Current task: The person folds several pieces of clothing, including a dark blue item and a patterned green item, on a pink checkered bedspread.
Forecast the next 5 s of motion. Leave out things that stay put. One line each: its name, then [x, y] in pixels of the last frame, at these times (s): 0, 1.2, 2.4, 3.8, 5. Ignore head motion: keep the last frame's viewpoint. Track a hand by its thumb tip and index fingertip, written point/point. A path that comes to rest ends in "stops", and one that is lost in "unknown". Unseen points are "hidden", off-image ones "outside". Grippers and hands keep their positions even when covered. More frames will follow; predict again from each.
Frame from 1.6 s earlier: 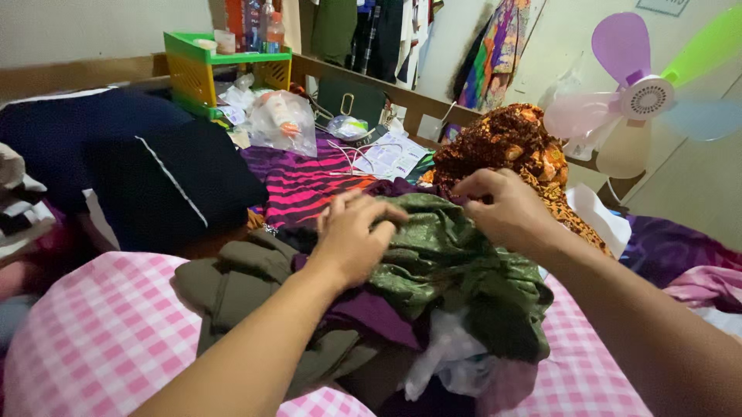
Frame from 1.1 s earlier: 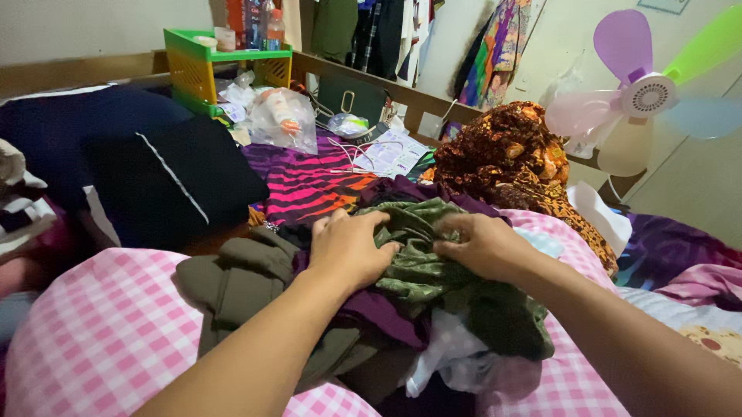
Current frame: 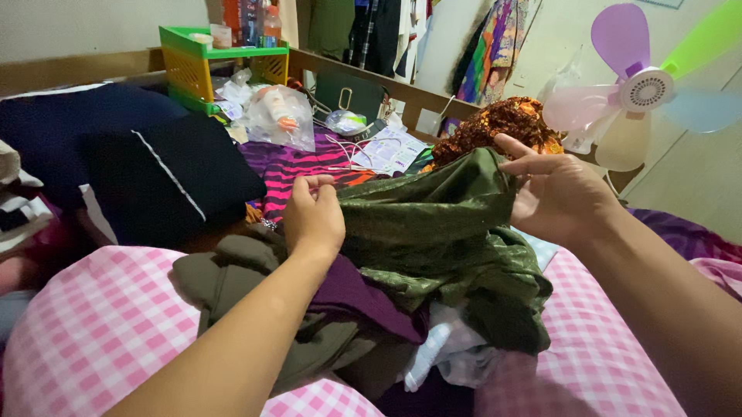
green patterned garment: [441, 237] [447, 256] [431, 234] [448, 271] [435, 241]
left hand: [326, 187]/[326, 184] [402, 194]/[410, 201] [309, 169]/[309, 166] [421, 245]/[411, 229] [346, 198]/[336, 178]
right hand: [509, 164]/[495, 134] [455, 208]/[439, 191] [491, 164]/[468, 182] [461, 251]/[458, 237] [523, 152]/[529, 133]

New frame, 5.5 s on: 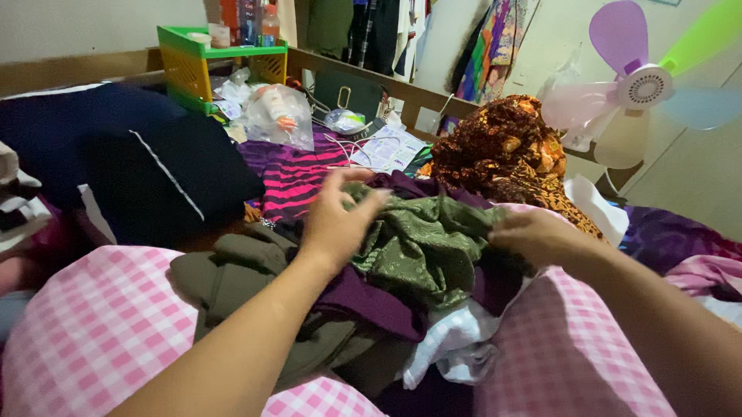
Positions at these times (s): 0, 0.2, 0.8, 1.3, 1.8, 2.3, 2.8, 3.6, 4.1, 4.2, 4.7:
green patterned garment: [429, 243] [441, 238] [428, 228] [388, 230] [417, 233] [425, 224] [447, 215] [405, 195] [444, 116] [415, 184] [430, 216]
left hand: [383, 198]/[365, 178] [407, 235]/[387, 216] [314, 174]/[322, 187] [332, 171]/[342, 180] [337, 173]/[352, 168] [291, 165]/[291, 152] [367, 231]/[351, 219] [371, 142]/[386, 146] [371, 158]/[369, 159] [345, 170]/[344, 171] [324, 240]/[329, 222]
right hand: [492, 238]/[491, 237] [514, 181]/[510, 189] [537, 136]/[535, 123] [431, 191]/[415, 215] [481, 179]/[472, 195] [579, 170]/[565, 178] [574, 150]/[547, 148] [445, 211]/[435, 203] [467, 192]/[478, 168] [479, 203]/[493, 186] [548, 210]/[544, 208]

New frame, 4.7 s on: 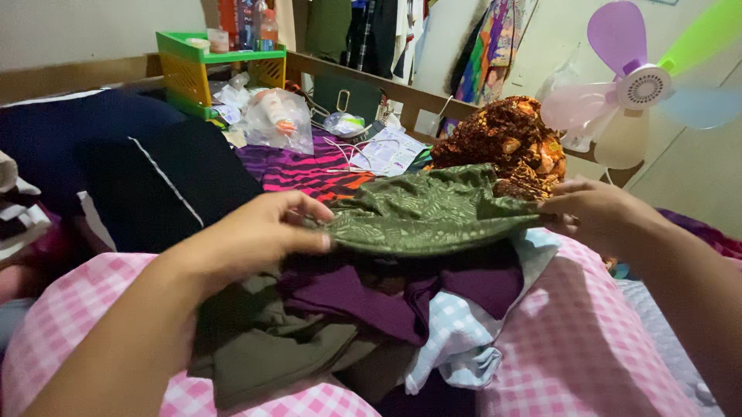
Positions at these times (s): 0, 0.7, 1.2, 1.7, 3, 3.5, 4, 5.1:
green patterned garment: [429, 214] [422, 226] [420, 223] [417, 224] [422, 232] [422, 234] [423, 237] [402, 186]
left hand: [324, 240]/[328, 222] [380, 238]/[394, 223] [381, 248]/[378, 226] [372, 247]/[374, 226] [429, 207]/[437, 164] [426, 212]/[439, 178] [420, 212]/[435, 196] [383, 129]/[368, 127]
right hand: [548, 206]/[543, 203] [462, 205]/[449, 172] [421, 228]/[411, 219] [423, 217]/[428, 219] [448, 197]/[444, 171] [451, 196]/[448, 177] [450, 204]/[446, 181] [472, 185]/[482, 177]

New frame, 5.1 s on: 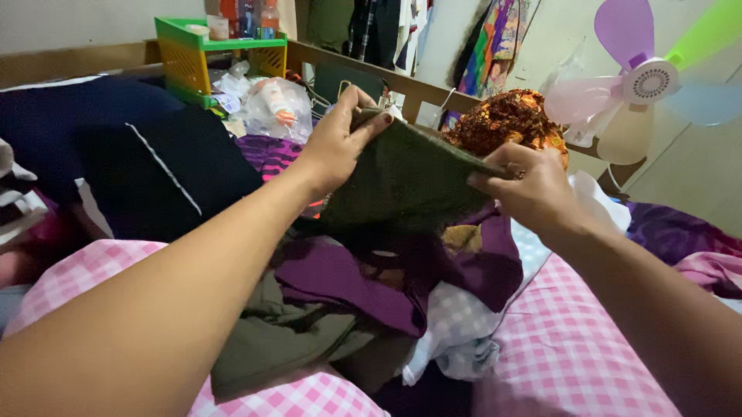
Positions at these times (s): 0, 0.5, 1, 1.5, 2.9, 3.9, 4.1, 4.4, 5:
green patterned garment: [406, 180] [429, 150] [423, 168] [459, 148] [407, 247] [416, 251] [413, 252] stops
left hand: [387, 121]/[372, 118] [401, 53]/[372, 38] [410, 65]/[404, 63] [388, 104]/[421, 81] [346, 170]/[360, 180] [359, 225]/[337, 236] [357, 243]/[349, 258] [338, 189]/[330, 208] [323, 191]/[319, 203]
right hand: [476, 180]/[487, 172] [532, 97]/[514, 90] [511, 133]/[500, 114] [532, 101]/[517, 88] [415, 246]/[387, 214] [443, 238]/[430, 225] [417, 249]/[421, 256] [418, 219]/[434, 231] [379, 245]/[377, 228]

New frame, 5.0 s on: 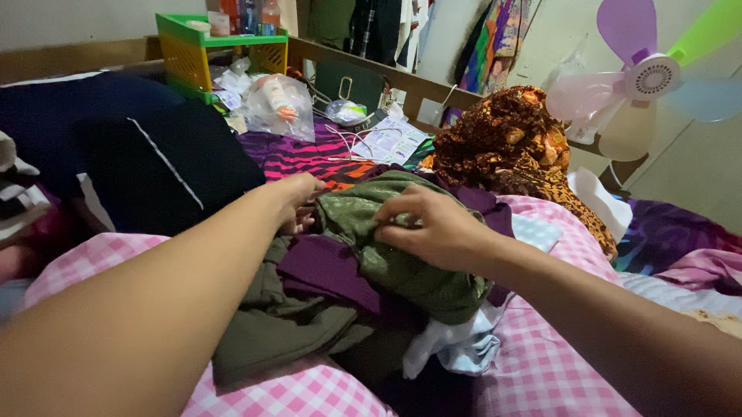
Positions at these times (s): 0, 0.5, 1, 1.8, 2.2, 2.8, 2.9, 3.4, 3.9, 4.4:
green patterned garment: [406, 246] [414, 240] [407, 245] [417, 246] [418, 245] [407, 250] [408, 255] [404, 218] [423, 89] [377, 163]
left hand: [322, 185]/[318, 197] [342, 157]/[338, 206] [341, 165]/[338, 173] [400, 141]/[406, 157] [424, 145]/[433, 160] [364, 216]/[359, 233] [351, 208]/[334, 201] [369, 147]/[377, 180] [356, 127]/[356, 125] [343, 191]/[318, 171]
right hand: [378, 238]/[375, 221] [408, 173]/[405, 173] [388, 228]/[383, 227] [405, 174]/[394, 170] [426, 154]/[417, 158] [420, 216]/[429, 218] [422, 212]/[434, 217] [417, 163]/[421, 173] [438, 138]/[437, 128] [476, 167]/[466, 156]

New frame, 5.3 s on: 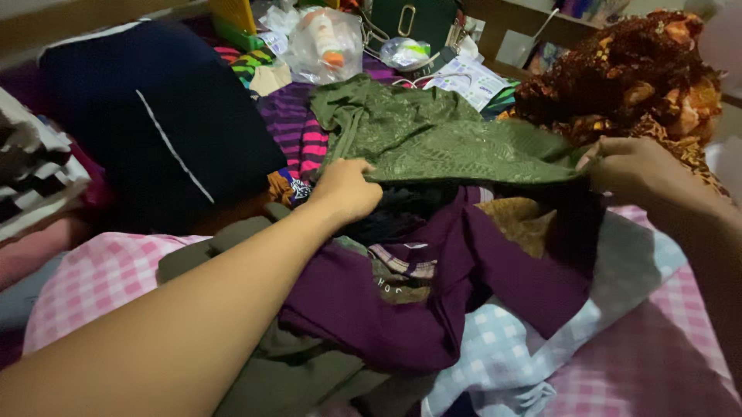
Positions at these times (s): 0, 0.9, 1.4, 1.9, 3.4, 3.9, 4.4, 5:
green patterned garment: [429, 137] [409, 137] [400, 115] [381, 132] [444, 71] [439, 80] [433, 138] [443, 97]
left hand: [370, 186]/[369, 167] [348, 175]/[322, 165] [337, 138]/[358, 147] [340, 156]/[338, 160] [376, 33]/[365, 25] [372, 50]/[354, 26] [375, 175]/[376, 177] [405, 147]/[397, 139]
right hand: [590, 170]/[580, 173] [556, 135]/[572, 103] [348, 172]/[321, 110] [424, 181]/[417, 155] [517, 41]/[511, 14] [507, 54]/[493, 25] [512, 139]/[504, 136] [554, 137]/[546, 129]

